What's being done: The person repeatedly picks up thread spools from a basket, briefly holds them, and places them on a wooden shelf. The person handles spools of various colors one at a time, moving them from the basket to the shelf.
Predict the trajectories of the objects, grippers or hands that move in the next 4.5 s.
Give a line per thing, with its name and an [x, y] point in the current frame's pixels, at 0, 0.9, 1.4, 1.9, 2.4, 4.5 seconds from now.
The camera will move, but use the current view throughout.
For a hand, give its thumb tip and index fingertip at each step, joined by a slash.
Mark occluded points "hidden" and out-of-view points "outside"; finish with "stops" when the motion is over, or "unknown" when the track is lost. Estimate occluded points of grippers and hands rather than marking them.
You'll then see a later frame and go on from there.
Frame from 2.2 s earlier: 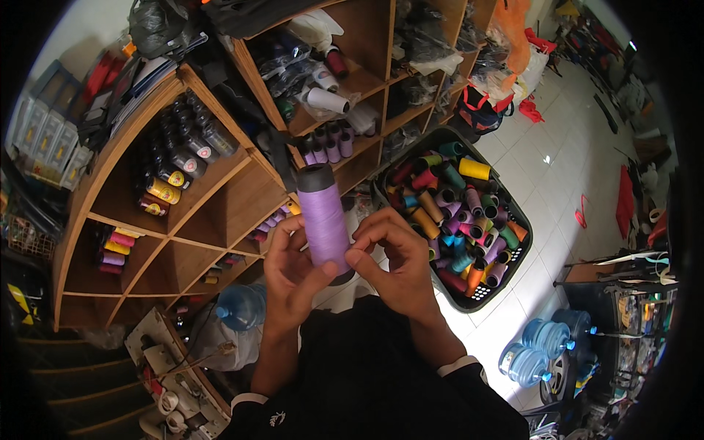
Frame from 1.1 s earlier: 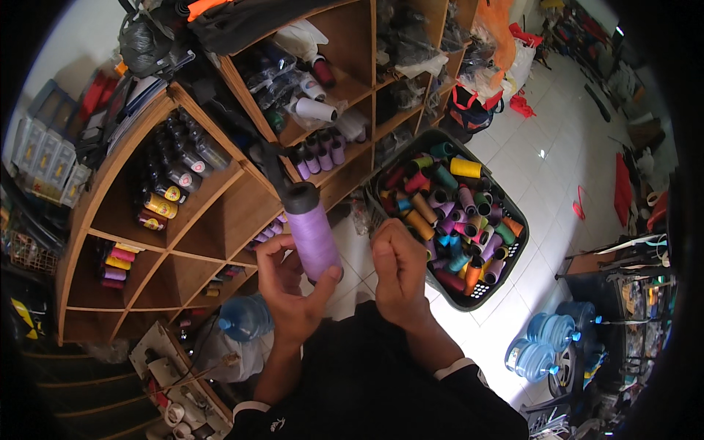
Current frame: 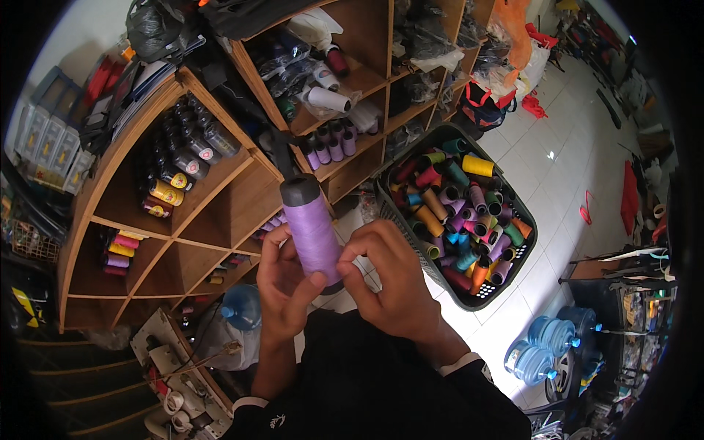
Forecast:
lavender thread spool: [312, 233] [254, 239] [192, 286] [139, 296] [118, 288] [115, 275]
left hand: [324, 276]/[296, 222] [281, 261]/[270, 232] [230, 291]/[206, 277] [162, 298]/[145, 294] [138, 293]/[123, 290] [135, 282]/[128, 276]
right hand: [343, 266]/[349, 255] [308, 299]/[295, 247] [228, 301]/[209, 275] [163, 310]/[151, 286] [126, 296]/[127, 277] [124, 280]/[128, 277]

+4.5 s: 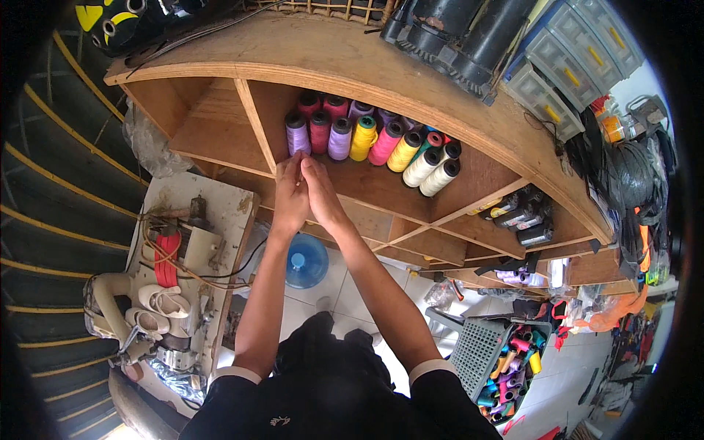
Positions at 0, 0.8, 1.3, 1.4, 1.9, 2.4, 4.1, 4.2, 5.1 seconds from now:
left hand: [307, 174]/[299, 152] [303, 175]/[300, 155] [295, 198]/[302, 187] [293, 210]/[307, 199] [398, 294]/[405, 262] [365, 288]/[369, 283] [335, 316]/[328, 315] [330, 319]/[322, 318] [349, 325]/[345, 321]
right hand: [306, 161]/[299, 155] [300, 158]/[297, 152] [307, 187]/[309, 167] [305, 205]/[310, 177] [384, 264]/[363, 264] [387, 286]/[381, 270] [501, 405]/[505, 406] [504, 403]/[508, 403] [515, 414]/[512, 413]

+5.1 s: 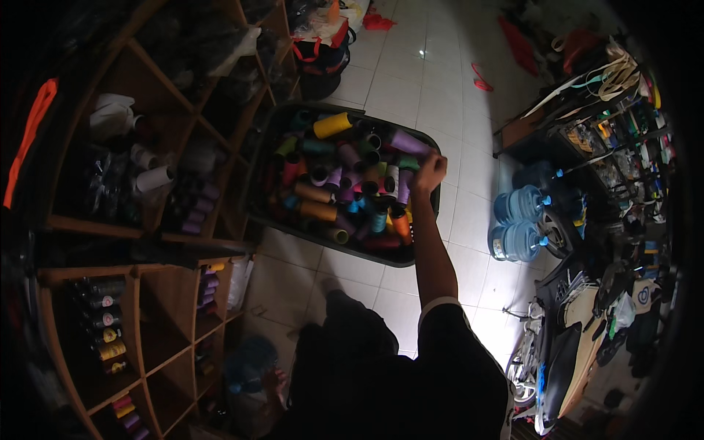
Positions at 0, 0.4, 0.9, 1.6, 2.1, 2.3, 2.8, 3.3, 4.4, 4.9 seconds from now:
lavender thread spool: [409, 144] [331, 232] [240, 282] [212, 306] [200, 314] [195, 319] [209, 317] [214, 310] [203, 326] [193, 327]
left hand: [276, 368]/[276, 367] [257, 291]/[259, 269] [258, 312]/[233, 277] [234, 332]/[203, 302] [215, 345]/[198, 306] [206, 346]/[196, 307] [202, 346]/[205, 311] [187, 335]/[202, 308] [188, 347]/[214, 317] [178, 344]/[203, 304]
right hand: [431, 149]/[428, 152] [355, 204]/[366, 197] [273, 311]/[268, 275] [252, 323]/[251, 307] [255, 317]/[253, 309] [241, 338]/[238, 328] [242, 343]/[245, 335] [238, 344]/[243, 337] [227, 329]/[225, 319] [234, 335]/[230, 323]

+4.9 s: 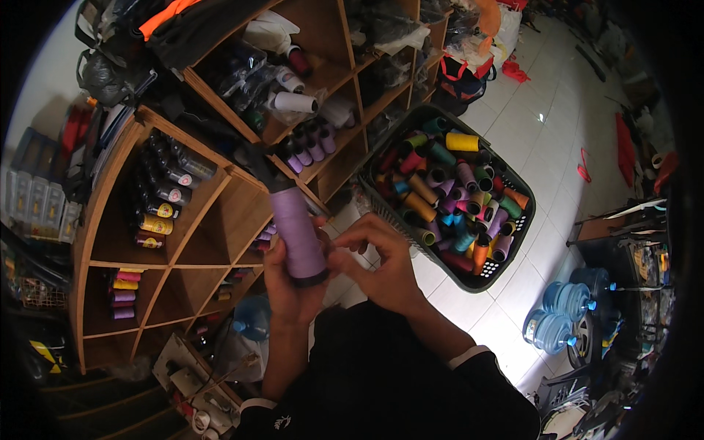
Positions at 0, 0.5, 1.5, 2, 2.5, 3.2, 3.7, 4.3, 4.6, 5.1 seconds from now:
lavender thread spool: [297, 233] [292, 237] [292, 245] [287, 245] [256, 248] [159, 326] [128, 326] stops
left hand: [271, 241]/[316, 219] [262, 247]/[309, 220] [266, 240]/[303, 221] [258, 241]/[295, 220] [285, 267]/[259, 240] [187, 321]/[174, 317] [143, 322]/[136, 324] [145, 321]/[142, 326] [147, 326]/[148, 331] [277, 373]/[276, 376]
right hand: [334, 258]/[338, 246] [331, 256]/[334, 251] [328, 263]/[331, 255] [334, 255]/[337, 245] [296, 265]/[286, 239] [194, 334]/[175, 310] [150, 332]/[137, 313] [150, 333]/[136, 311] [153, 330]/[141, 311] [308, 310]/[309, 307]

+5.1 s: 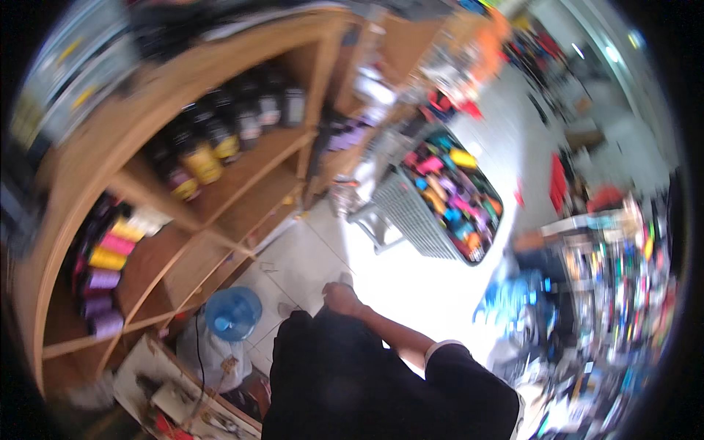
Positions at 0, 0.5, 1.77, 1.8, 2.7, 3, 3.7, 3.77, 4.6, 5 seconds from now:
turquoise thread spool: [421, 188] [421, 188] [421, 188] [421, 188] [424, 188] [448, 201] [480, 195] [480, 197] [445, 196] [454, 199]
tan thread spool: [443, 191] [443, 191] [450, 212] [453, 214] [461, 219] stops
left hand: [263, 375]/[262, 378] [262, 301]/[261, 302] [310, 318]/[304, 319] [310, 318]/[304, 320] [312, 321]/[312, 324] [389, 236]/[383, 236] [484, 210]/[474, 191] [484, 210]/[474, 192] [451, 195]/[439, 189] [465, 212]/[452, 197]
right hand: [326, 296]/[326, 293] [412, 263]/[411, 262] [450, 220]/[451, 224] [454, 223]/[455, 228] [419, 193]/[423, 193] [453, 215]/[451, 210] [492, 205]/[494, 195] [491, 206]/[493, 197] [449, 203]/[449, 205] [458, 228]/[460, 202]

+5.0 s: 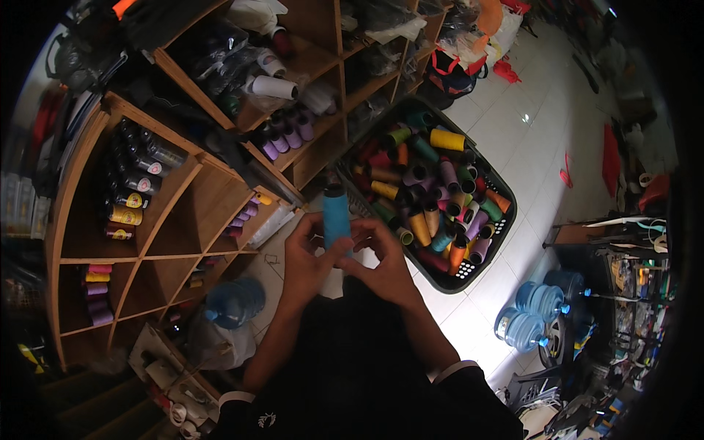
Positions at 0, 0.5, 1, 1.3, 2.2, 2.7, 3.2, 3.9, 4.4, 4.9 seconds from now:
turquoise thread spool: [337, 220] [289, 231] [259, 240] [232, 264] [124, 305] [104, 300] [104, 296] stops
left hand: [349, 240]/[335, 217] [269, 241]/[299, 219] [243, 244]/[277, 227] [221, 269]/[239, 250] [135, 312]/[127, 309] [119, 305]/[107, 304] [124, 303]/[113, 301] [128, 319]/[126, 317] stops
right hand: [341, 263]/[350, 223] [315, 263]/[322, 227] [300, 256]/[305, 240] [252, 266]/[249, 252] [135, 318]/[125, 297] [113, 311]/[107, 290] [118, 311]/[110, 289] [126, 311]/[116, 302] [132, 312]/[118, 298] [131, 315]/[118, 307]

